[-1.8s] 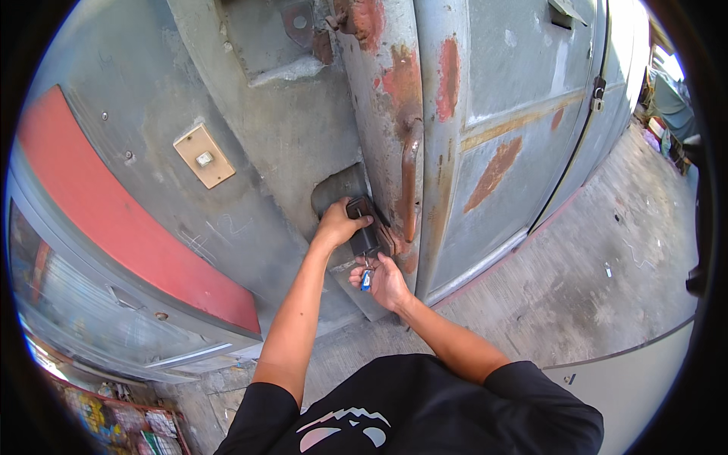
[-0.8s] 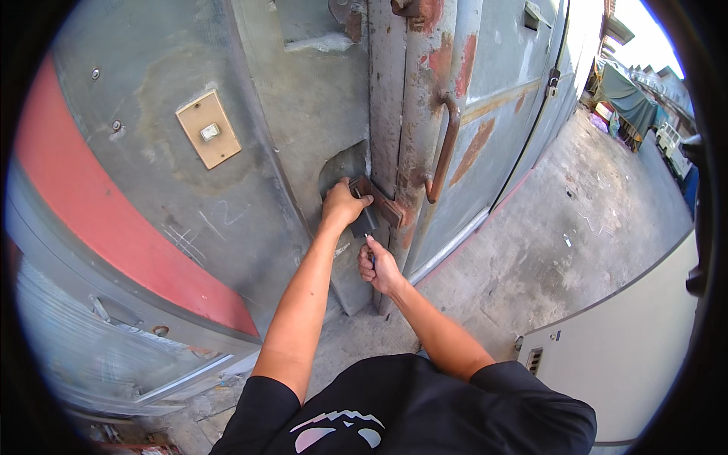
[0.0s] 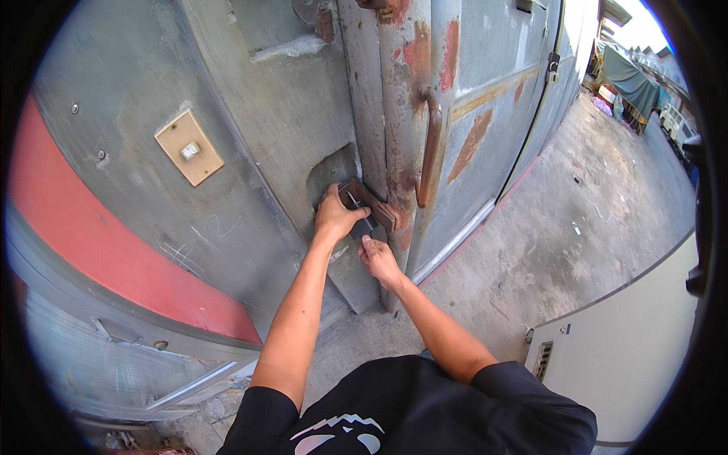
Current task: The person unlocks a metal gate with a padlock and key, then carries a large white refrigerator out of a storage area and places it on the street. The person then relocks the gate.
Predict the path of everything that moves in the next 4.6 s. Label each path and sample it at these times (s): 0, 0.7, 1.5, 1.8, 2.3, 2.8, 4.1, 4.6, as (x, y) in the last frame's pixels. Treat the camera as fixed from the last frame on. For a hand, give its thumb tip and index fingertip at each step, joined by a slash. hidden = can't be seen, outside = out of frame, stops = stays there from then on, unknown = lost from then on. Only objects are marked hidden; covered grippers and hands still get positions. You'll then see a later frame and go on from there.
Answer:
bunch of keys with blue tag: (366, 242) (381, 267) (374, 250) (373, 248) (370, 247) (369, 243) (368, 255) hidden
left hand: (367, 211)/(340, 186) (367, 214)/(332, 187) (359, 211)/(322, 188) (357, 211)/(337, 186) (358, 209)/(344, 192) (358, 208)/(340, 191) stops
right hand: (365, 235)/(360, 254) (381, 273)/(375, 264) (380, 248)/(375, 248) (378, 243)/(377, 249) (375, 244)/(375, 248) (372, 241)/(377, 242) (368, 236)/(366, 247) (353, 237)/(366, 238)

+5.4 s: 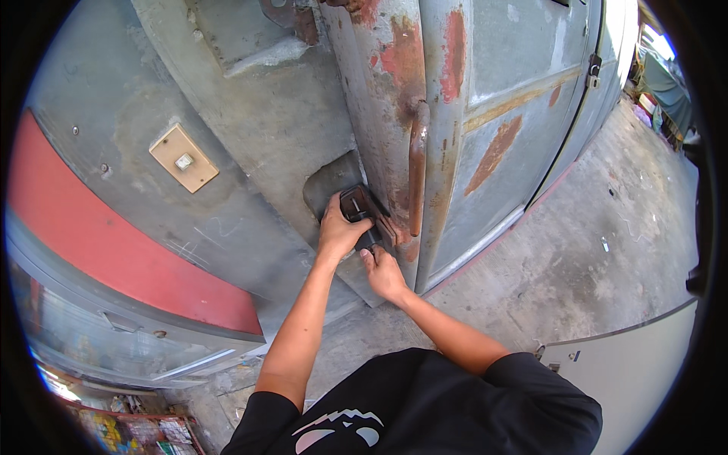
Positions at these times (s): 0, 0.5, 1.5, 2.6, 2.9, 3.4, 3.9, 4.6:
bunch of keys with blue tag: hidden hidden hidden hidden (375, 266) (372, 250) (387, 273) (385, 272)
left hand: (369, 220)/(347, 195) (369, 217)/(350, 194) (366, 217)/(347, 195) (369, 214)/(347, 191) (369, 213)/(348, 192) (369, 212)/(348, 192) (371, 215)/(349, 192) (369, 254)/(346, 214)
right hand: (364, 248)/(373, 254) (368, 247)/(375, 252) (355, 245)/(370, 243) (367, 243)/(370, 251) (375, 242)/(365, 254) (373, 248)/(377, 262) (387, 278)/(381, 267) (387, 269)/(380, 268)

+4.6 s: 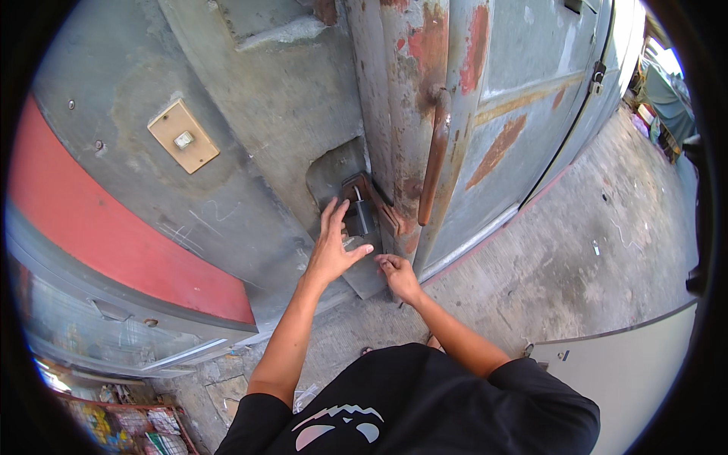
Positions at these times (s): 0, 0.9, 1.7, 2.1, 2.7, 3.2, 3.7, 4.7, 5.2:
bunch of keys with blue tag: (381, 263) hidden hidden hidden hidden (485, 306) (657, 275) (666, 326) hidden
left hand: (368, 244)/(346, 202) (373, 233)/(353, 197) (369, 235)/(357, 197) (370, 235)/(356, 196) (368, 240)/(351, 199) (363, 232)/(347, 198) (376, 303)/(369, 294) (676, 316)/(672, 328) unknown
right hand: (384, 260)/(376, 259) (385, 267)/(381, 265) (423, 327)/(420, 326) (421, 321)/(419, 321) (426, 314)/(425, 314) (465, 344)/(452, 315) (645, 336)/(650, 286) unknown

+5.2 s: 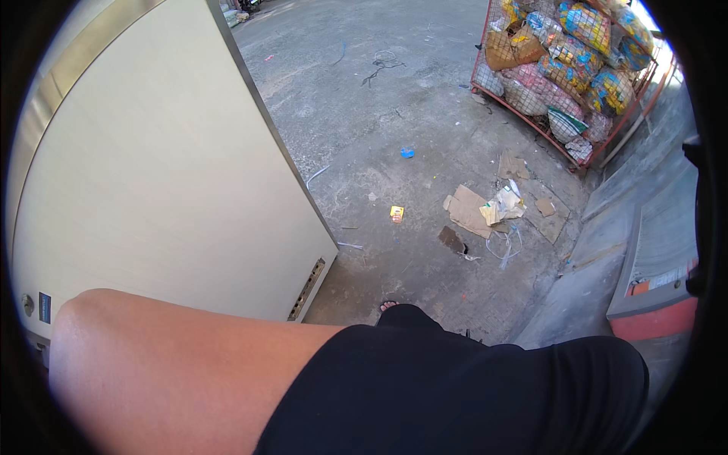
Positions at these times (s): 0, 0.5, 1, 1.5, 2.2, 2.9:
bunch of keys with blue tag: hidden hidden hidden (90, 78) outside outside
large white refrigerator with plastic-wrapped top: (159, 182) (159, 182) (159, 182) (159, 182) (151, 139) (139, 198)
left hand: (88, 362)/(92, 353) (97, 372)/(105, 360) (109, 360)/(116, 350) (100, 55)/(98, 59) outside outside

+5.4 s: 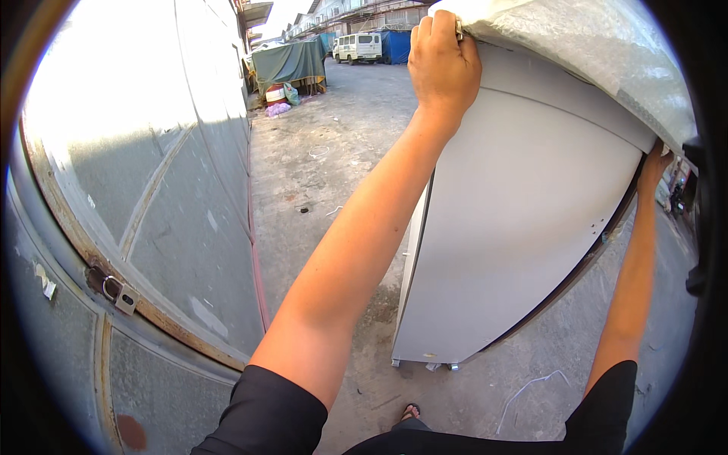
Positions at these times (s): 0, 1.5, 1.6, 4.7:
large white refrigerator with plastic-wrapped top: (518, 205) (463, 94) (460, 93) (421, 59)
left hand: (465, 33)/(461, 29) (427, 30)/(427, 29) (432, 29)/(433, 30) (404, 33)/(403, 30)
right hand: (665, 137)/(675, 142) (540, 62)/(542, 59) (538, 63)/(539, 57) (460, 39)/(464, 38)

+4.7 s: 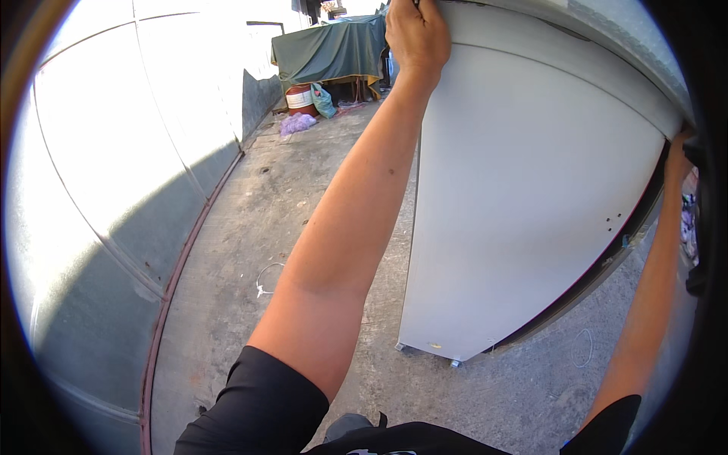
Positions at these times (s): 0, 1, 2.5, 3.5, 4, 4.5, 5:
bunch of keys with blue tag: hidden (463, 25) (457, 29) (440, 29) (434, 29) (431, 29) hidden
large white refrigerator with plastic-wrapped top: (523, 188) (500, 88) (473, 65) (457, 52) (447, 46) (441, 47) (439, 49)
left hand: outside (465, 27)/(464, 25) (457, 30)/(455, 26) (444, 30)/(443, 28) (435, 29)/(435, 28) (431, 30)/(430, 28) (428, 28)/(428, 27)

